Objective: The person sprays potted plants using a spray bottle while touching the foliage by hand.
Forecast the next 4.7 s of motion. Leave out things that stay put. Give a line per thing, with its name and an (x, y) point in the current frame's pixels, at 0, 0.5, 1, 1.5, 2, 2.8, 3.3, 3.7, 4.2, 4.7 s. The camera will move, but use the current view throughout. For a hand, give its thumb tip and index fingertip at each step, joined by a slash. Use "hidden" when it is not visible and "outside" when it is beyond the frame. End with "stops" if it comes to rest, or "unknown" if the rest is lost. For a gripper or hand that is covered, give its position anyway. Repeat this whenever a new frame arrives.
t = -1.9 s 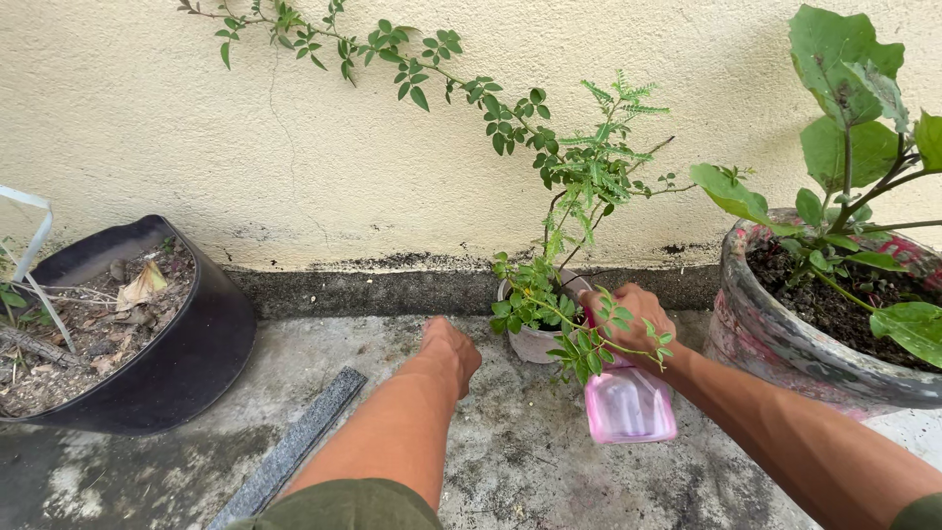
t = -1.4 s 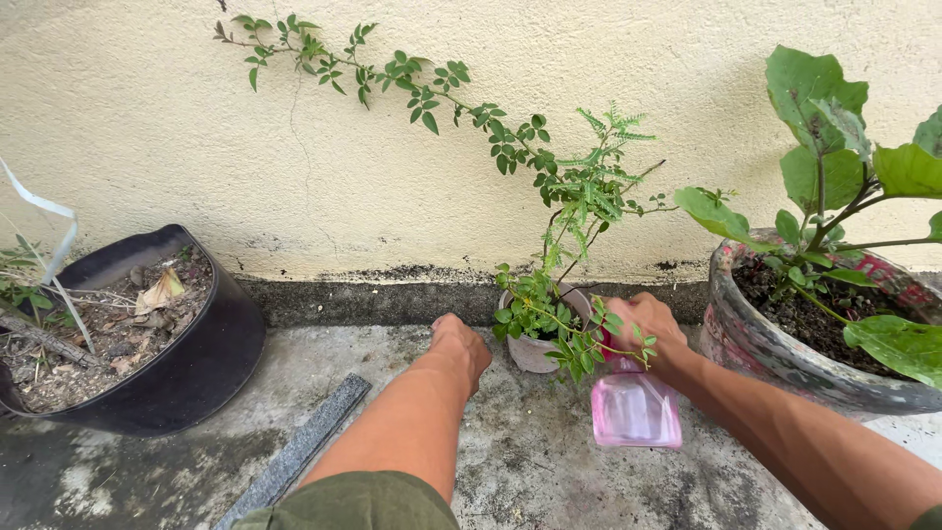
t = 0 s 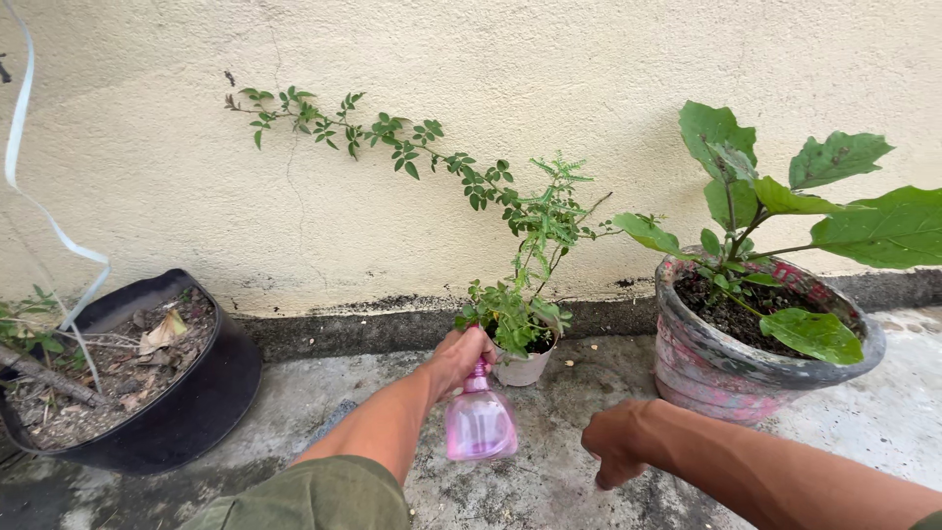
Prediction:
pink spray bottle: (480, 412) (461, 411) (454, 415) (451, 409) (475, 404) (475, 413) (482, 410) (484, 417) (495, 422) (498, 413)
left hand: (491, 355)/(496, 361) (497, 351)/(494, 354) (487, 337)/(481, 352) (499, 325)/(481, 362) (495, 322)/(493, 352) (502, 332)/(495, 347) (501, 328)/(496, 347) (499, 338)/(502, 361) stops
right hand: (605, 483)/(620, 462) (571, 457)/(603, 440) (572, 475)/(591, 462) (600, 456)/(618, 445) (583, 461)/(596, 449) (598, 459)/(617, 450) (587, 453)/(601, 444) (586, 452)/(602, 442) (602, 469)/(622, 460) (609, 466)/(623, 459)

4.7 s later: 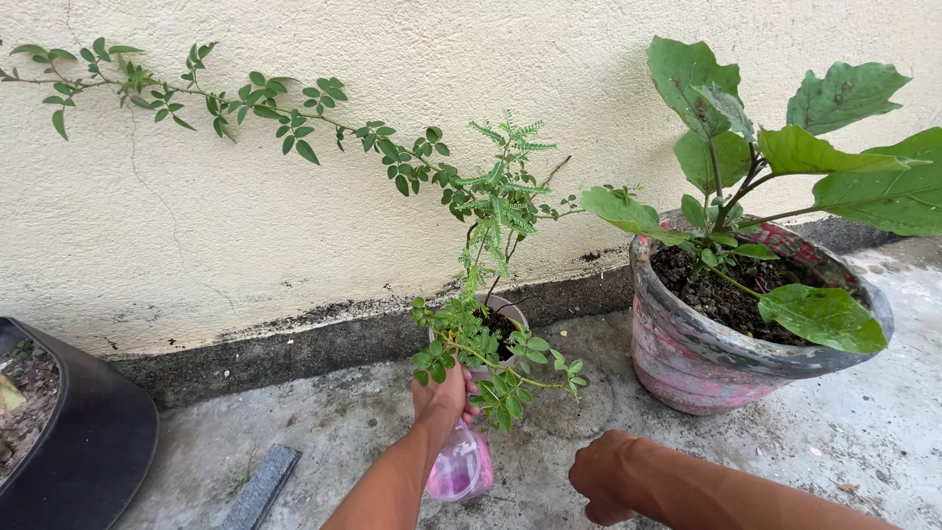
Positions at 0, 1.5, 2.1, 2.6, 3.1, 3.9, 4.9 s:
pink spray bottle: (461, 450) (411, 491) outside (608, 524) (658, 414) (606, 433) (621, 463)
left hand: (455, 355)/(468, 379) (432, 362)/(439, 402) (521, 409)/(540, 441) (594, 438)/(559, 392) (368, 509)/(366, 464) (424, 376)/(455, 267) (376, 435)/(404, 406)
right hand: (602, 510)/(617, 495) (574, 510)/(589, 484) outside/(522, 436) (530, 453)/(535, 404) (600, 345)/(579, 326) (529, 337)/(525, 347) (533, 368)/(544, 378)

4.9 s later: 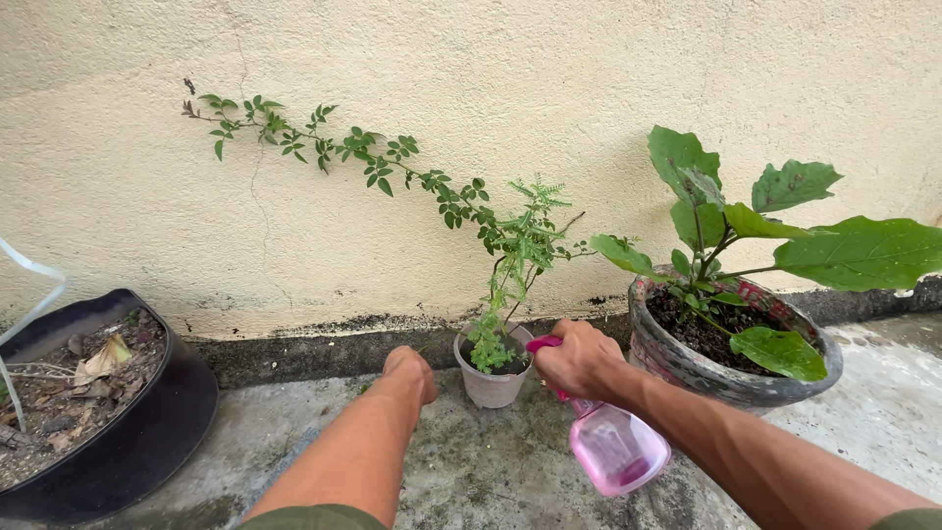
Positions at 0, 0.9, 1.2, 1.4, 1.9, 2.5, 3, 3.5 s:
pink spray bottle: (608, 433) (581, 440) (588, 440) (586, 441) (591, 447) (612, 469) (627, 453) (600, 438)
left hand: (414, 411)/(435, 395) (436, 363)/(468, 316) (448, 397)/(454, 340) (460, 398)/(458, 328) (463, 390)/(465, 320) (447, 412)/(455, 361) (439, 397)/(450, 386) (464, 413)/(457, 393)
right hand: (545, 356)/(553, 369) (529, 362)/(541, 373) (539, 373)/(549, 372) (539, 366)/(549, 368) (547, 378)/(556, 386) (547, 394)/(547, 386) (562, 376)/(560, 360) (532, 375)/(531, 365)

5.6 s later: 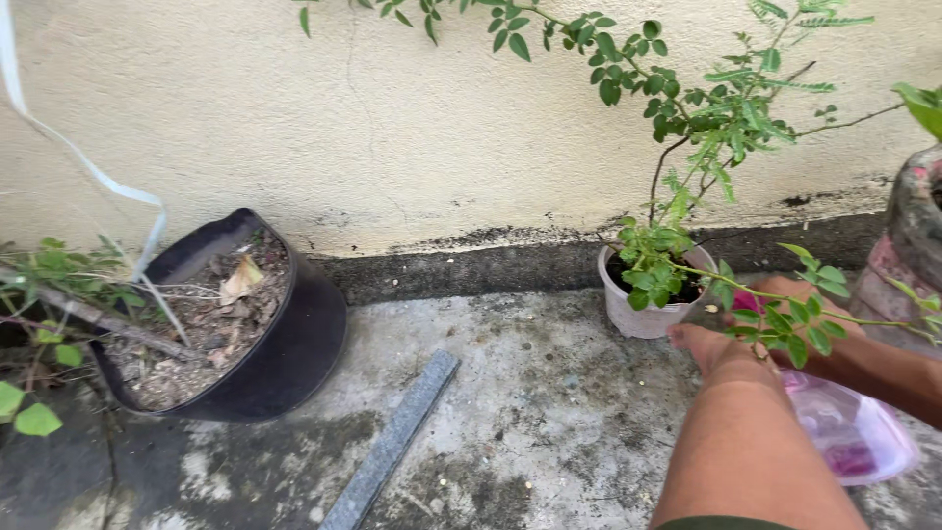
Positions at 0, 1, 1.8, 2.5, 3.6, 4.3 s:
pink spray bottle: (832, 412) (867, 367) (879, 292) (922, 305) (875, 392) (811, 417)
left hand: (657, 313)/(691, 319) (614, 348)/(604, 325) (582, 349)/(587, 312) (572, 369)/(582, 324) (575, 366)/(584, 322) (630, 418)/(624, 324)
right hand: (723, 323)/(710, 301) (761, 276)/(771, 267) (844, 171)/(825, 174) (845, 185)/(831, 188) (770, 286)/(775, 265) (738, 344)/(756, 325)

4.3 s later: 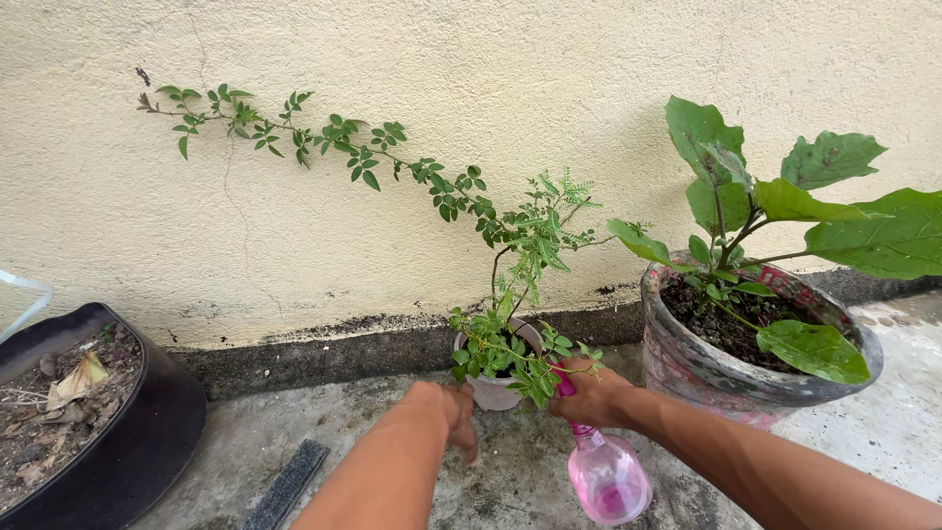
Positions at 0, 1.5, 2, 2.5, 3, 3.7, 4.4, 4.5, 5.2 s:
pink spray bottle: (602, 462) (464, 503) (438, 479) (392, 445) (446, 382) (477, 336) (457, 353) (459, 351) (453, 358)
left hand: (466, 482)/(468, 397) (528, 439)/(537, 444) (485, 384)/(482, 385) (445, 333)/(438, 331) (506, 269)/(502, 294) (545, 250)/(538, 274) (509, 266)/(507, 291) (511, 265)/(506, 290) (496, 260)/(499, 285)
right hand: (550, 407)/(565, 390) (522, 407)/(548, 455) (636, 508)/(664, 482) (653, 460)/(671, 440) (585, 269)/(564, 222) (579, 317)/(546, 274) (604, 321)/(563, 275) (601, 322)/(560, 276) (598, 327)/(563, 279)

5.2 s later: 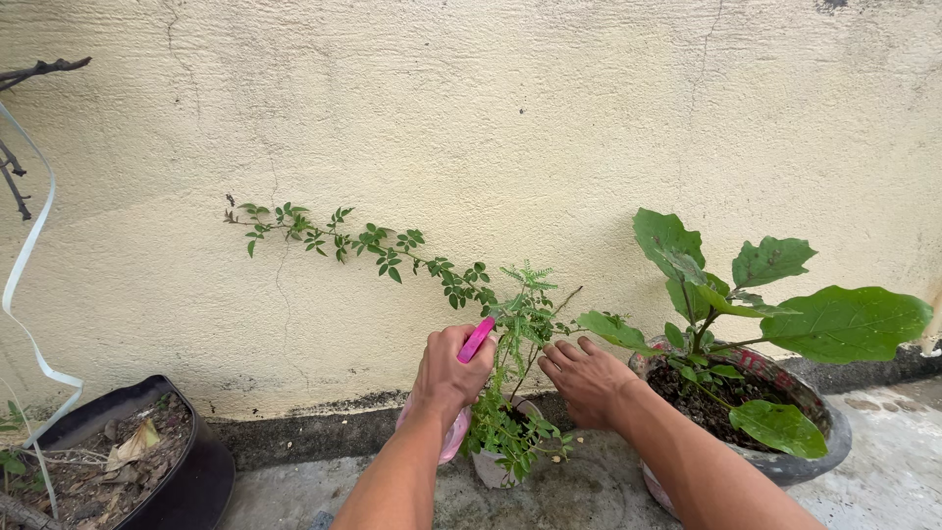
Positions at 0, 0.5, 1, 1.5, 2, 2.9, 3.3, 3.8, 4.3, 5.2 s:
pink spray bottle: (446, 418) (453, 430) (445, 439) (437, 448) (425, 455) (436, 416) (443, 414) (461, 408) (462, 412) (450, 422)
left hand: (481, 341)/(484, 360) (493, 354)/(493, 373) (487, 366)/(484, 378) (477, 375)/(468, 378) (473, 377)/(460, 385) (476, 349)/(472, 371) (478, 340)/(477, 361) (499, 332)/(494, 349) (497, 335)/(494, 352) (483, 348)/(483, 362)
right hand: (569, 397)/(542, 355) (571, 399)/(541, 358) (571, 402)/(541, 360) (571, 404)/(548, 364) (576, 407)/(548, 367) (578, 403)/(554, 367) (573, 382)/(549, 332) (527, 354)/(536, 284) (540, 375)/(525, 307) (559, 373)/(518, 326)

